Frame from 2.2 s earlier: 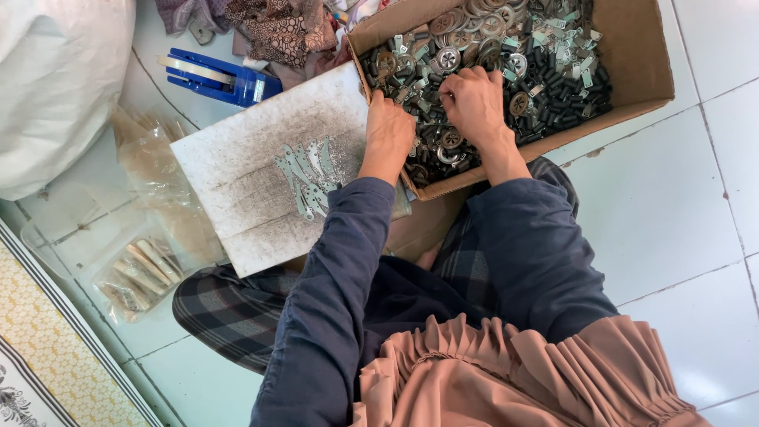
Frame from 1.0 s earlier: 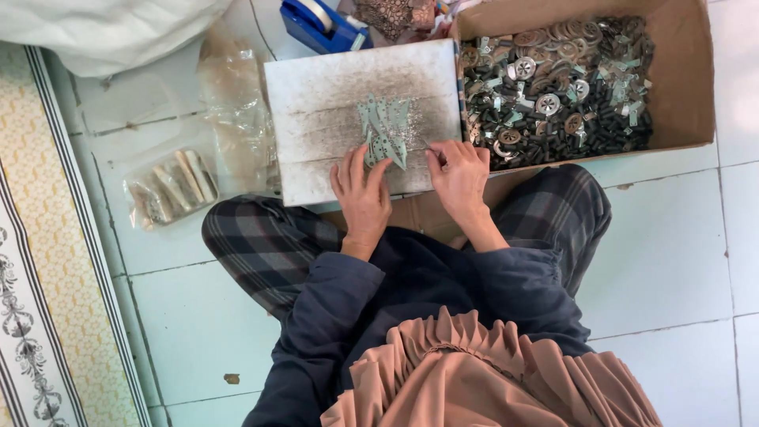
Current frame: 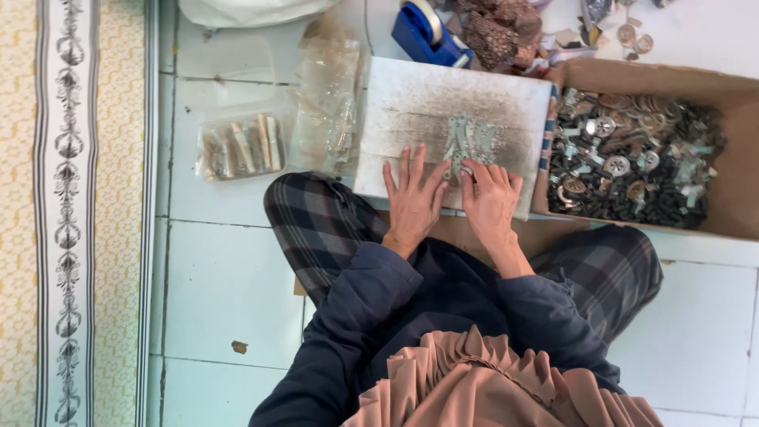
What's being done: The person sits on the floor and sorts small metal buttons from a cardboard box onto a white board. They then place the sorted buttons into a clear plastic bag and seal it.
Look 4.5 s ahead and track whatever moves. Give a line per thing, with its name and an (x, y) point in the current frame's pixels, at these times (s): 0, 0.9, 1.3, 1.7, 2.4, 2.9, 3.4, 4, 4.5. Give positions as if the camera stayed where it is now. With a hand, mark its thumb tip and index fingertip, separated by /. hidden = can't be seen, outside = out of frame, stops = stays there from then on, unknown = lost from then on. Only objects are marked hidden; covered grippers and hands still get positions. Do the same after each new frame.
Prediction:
clear plastic bag: hidden (319, 86) (339, 111) (385, 137) (554, 76) (570, 109) (446, 151) (447, 155) (455, 130)
stack of yellowish plastic bags: (326, 101) (326, 101) (322, 83) (319, 93) (323, 94) (330, 105) stops
left hand: (447, 182)/(452, 160) (265, 142)/(264, 126) (305, 138)/(283, 117) (324, 138)/(339, 120) (295, 133)/(289, 120) (401, 136)/(429, 116) (435, 158)/(429, 125) (458, 160)/(445, 129) (429, 118)/(454, 117)
right hand: (463, 171)/(464, 163) (320, 146)/(320, 146) (350, 103)/(348, 98) (414, 91)/(413, 86) (672, 49)/(665, 56) (717, 66)/(707, 62) (452, 170)/(462, 174) (446, 173)/(451, 175) (499, 146)/(504, 138)

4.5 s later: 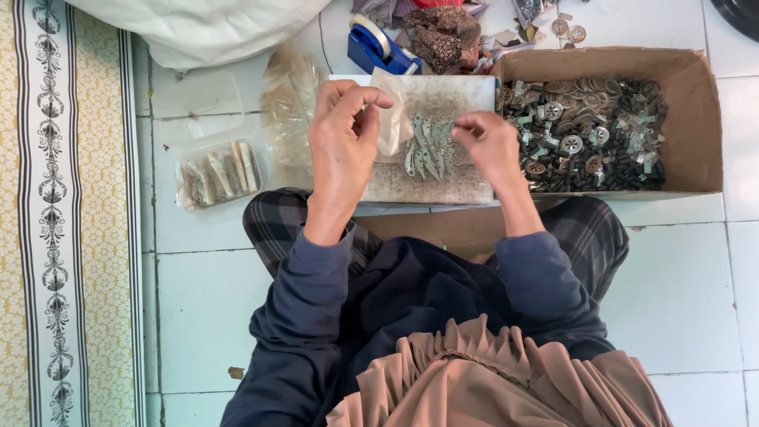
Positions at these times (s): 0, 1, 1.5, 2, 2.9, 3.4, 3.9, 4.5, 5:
clear plastic bag: (390, 113) (413, 118) (371, 128) (379, 136) (367, 129) (376, 152) (387, 139) (347, 127) (392, 148)
left hand: (366, 106)/(385, 100) (409, 113)/(416, 62) (351, 101)/(372, 95) (365, 116)/(379, 103) (335, 114)/(350, 84) (358, 124)/(371, 115) (373, 121)/(390, 100) (317, 134)/(337, 88) (379, 136)/(398, 110)
right hand: (451, 134)/(455, 126) (449, 108)/(472, 102) (457, 121)/(442, 114) (454, 143)/(458, 137) (442, 111)/(436, 102) (436, 136)/(444, 120) (440, 82)/(445, 78) (436, 156)/(437, 136) (440, 136)/(445, 131)

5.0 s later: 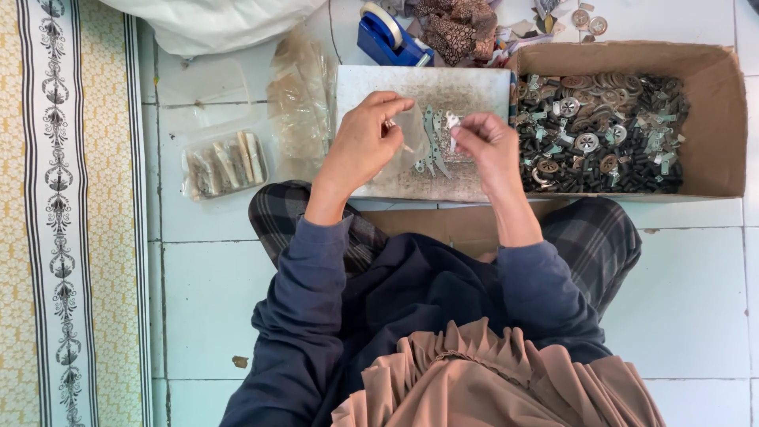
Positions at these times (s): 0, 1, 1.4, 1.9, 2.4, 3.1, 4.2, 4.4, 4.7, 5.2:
clear plastic bag: (406, 142) (391, 137) (394, 147) (373, 150) (382, 144) (363, 149) (378, 131) (369, 140) (381, 144) (382, 145)
left hand: (393, 130)/(413, 103) (375, 124)/(388, 97) (388, 120)/(405, 85) (356, 134)/(371, 95) (378, 120)/(392, 87) (343, 140)/(356, 102) (362, 118)/(371, 79) (345, 133)/(358, 90) (359, 122)/(371, 92) (370, 116)/(377, 82)
right hand: (454, 131)/(460, 125) (442, 154)/(445, 150) (417, 101)/(428, 94) (439, 125)/(448, 101) (445, 93)/(451, 84) (429, 123)/(431, 97) (416, 77)/(414, 67) (416, 114)/(421, 95) (416, 124)/(426, 112) (402, 84)/(411, 82)

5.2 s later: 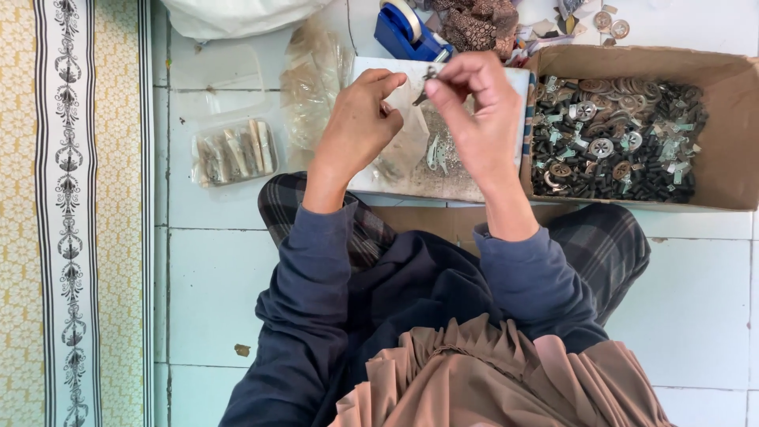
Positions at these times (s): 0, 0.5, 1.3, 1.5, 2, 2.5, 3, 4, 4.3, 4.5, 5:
clear plastic bag: (403, 142) (404, 122) (417, 124) (415, 123) (405, 122) (416, 117) (418, 107) (448, 150) stops
left hand: (394, 112)/(402, 78) (382, 113)/(393, 69) (399, 114)/(413, 77) (399, 111)/(410, 72) (383, 109)/(392, 69) (399, 101)/(409, 58) (405, 92)/(409, 49) (416, 149)/(413, 141) (429, 149)/(427, 148) (446, 152)/(446, 147) (415, 152)/(411, 148)
right hand: (431, 81)/(442, 80) (443, 150)/(443, 129) (458, 89)/(474, 81) (433, 91)/(436, 82) (427, 153)/(437, 129) (474, 87)/(499, 77) (406, 124)/(423, 67) (452, 201)/(449, 193) (461, 203)/(458, 195) (456, 202)/(456, 195) (447, 214)/(447, 207)

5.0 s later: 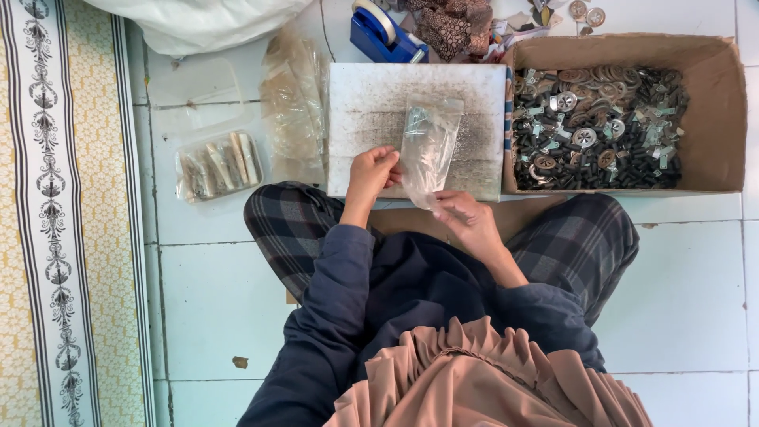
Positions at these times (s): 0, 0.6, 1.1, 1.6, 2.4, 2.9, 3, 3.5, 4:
clear plastic bag: (429, 148) (458, 114) (475, 132) (445, 155) (435, 169) (428, 99) (458, 98) (425, 163) (422, 129)
left hand: (397, 153)/(394, 150) (411, 163)/(408, 141) (398, 160)/(402, 163) (389, 127)/(389, 131) (387, 120)/(390, 110) (357, 150)/(363, 140) (355, 153)/(361, 141) (384, 173)/(391, 152) (392, 150)/(401, 144)
right hand: (431, 214)/(431, 207) (478, 89)/(477, 92) (546, 114)/(542, 113) (498, 176)/(502, 175) (458, 213)/(451, 214) (443, 68)/(433, 87) (463, 87)/(437, 90) (422, 261)/(412, 259) (476, 207)/(474, 193)

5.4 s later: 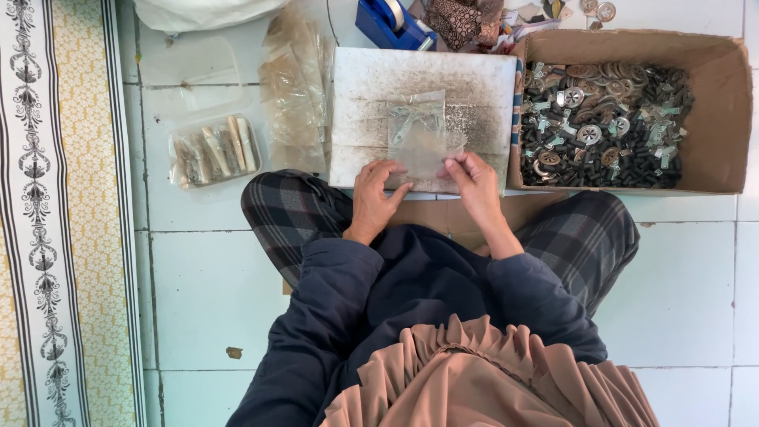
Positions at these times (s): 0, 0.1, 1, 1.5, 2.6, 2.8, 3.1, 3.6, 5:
clear plastic bag: (417, 140) (420, 129) (476, 98) (456, 130) (441, 129) (451, 106) (458, 98) (424, 135) (424, 146)
left hand: (410, 182)/(404, 171) (409, 172)/(402, 158) (417, 131)/(414, 128) (426, 157)/(422, 135) (418, 154)/(414, 132) (424, 136)/(421, 122) (429, 118)/(430, 113) (404, 126)/(409, 127) (413, 164)/(415, 175)
right hand: (447, 162)/(442, 165) (453, 138)/(446, 141) (482, 90)/(475, 83) (429, 136)/(440, 124) (433, 125)/(432, 117) (426, 118)/(425, 107) (448, 92)/(442, 83) (446, 170)/(439, 169) (452, 159)/(451, 150)

